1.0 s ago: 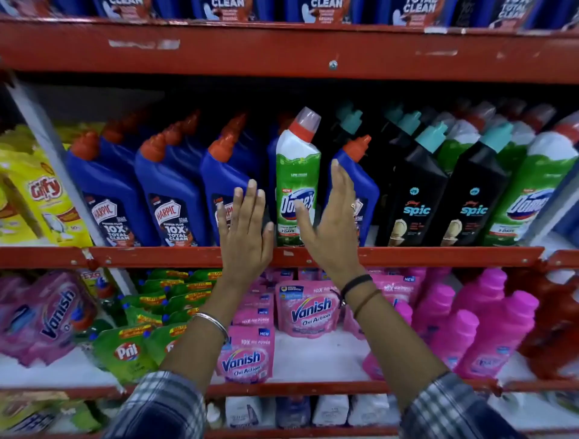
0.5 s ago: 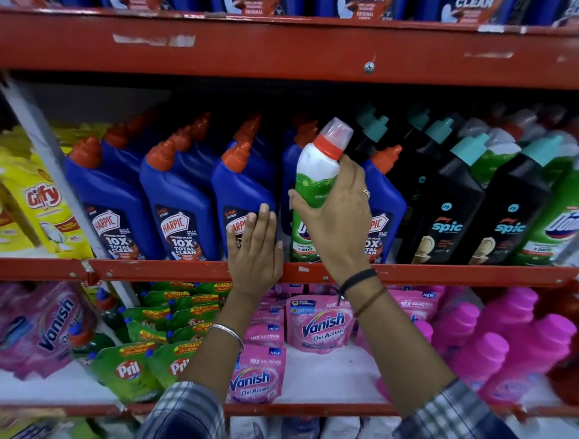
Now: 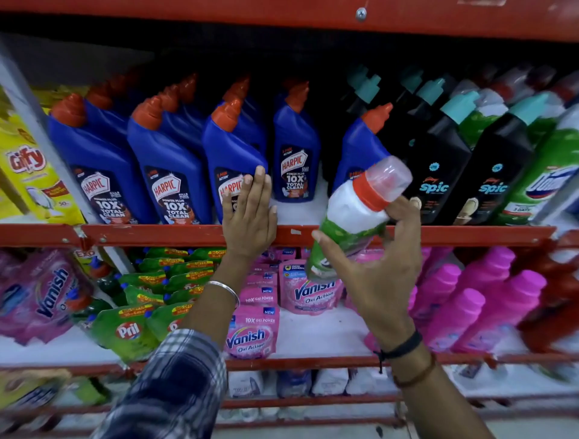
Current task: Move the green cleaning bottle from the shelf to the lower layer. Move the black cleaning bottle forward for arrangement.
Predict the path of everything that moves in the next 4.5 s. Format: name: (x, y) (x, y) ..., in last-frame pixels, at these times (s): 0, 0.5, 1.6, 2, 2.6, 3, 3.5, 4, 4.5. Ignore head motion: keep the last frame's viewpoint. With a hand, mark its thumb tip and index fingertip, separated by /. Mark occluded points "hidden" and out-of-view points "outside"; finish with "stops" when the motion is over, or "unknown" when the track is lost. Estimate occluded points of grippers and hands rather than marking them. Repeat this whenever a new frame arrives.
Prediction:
green and white Domex bottle: (353, 220) (327, 301) (325, 310) stops
blue Harpic bottle with orange cap: (362, 158) (362, 158) (363, 168) (341, 163) (305, 168) stops
black Spic bottle with teal cap: (495, 167) (495, 167) (495, 167) (495, 167) (495, 167) (495, 167) (496, 166) (520, 184) (425, 160)
right hand: (322, 229)/(376, 199) (309, 304)/(341, 284) (327, 198)/(390, 181) (309, 195)/(369, 174) (276, 198)/(339, 174) (318, 198)/(357, 184) (461, 182)/(519, 178) (468, 190)/(543, 187) (376, 180)/(441, 163)

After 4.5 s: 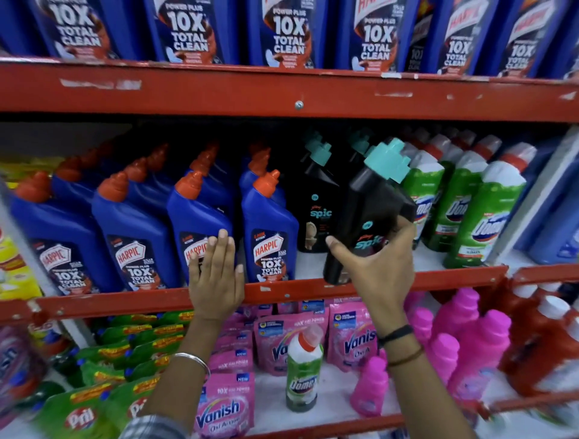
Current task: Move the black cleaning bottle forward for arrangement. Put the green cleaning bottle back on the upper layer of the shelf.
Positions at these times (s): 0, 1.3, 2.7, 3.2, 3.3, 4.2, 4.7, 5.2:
green and white Domex bottle: (304, 369) (304, 369) (447, 237) (462, 200) (460, 201) (447, 209) (458, 212) (458, 212)
black Spic bottle with teal cap: (371, 217) (329, 222) stops
left hand: (237, 262)/(225, 235) (237, 261)/(224, 234) (237, 259)/(223, 233) (237, 261)/(224, 235) (237, 261)/(224, 234) (237, 261)/(223, 234) (257, 190)/(255, 178) (277, 182)/(273, 165)
right hand: (331, 237)/(388, 218) (296, 369)/(336, 347) (425, 243)/(482, 224) (440, 202)/(479, 191) (438, 203)/(474, 192) (427, 210)/(466, 202) (362, 195)/(377, 176) (326, 170)/(338, 162)

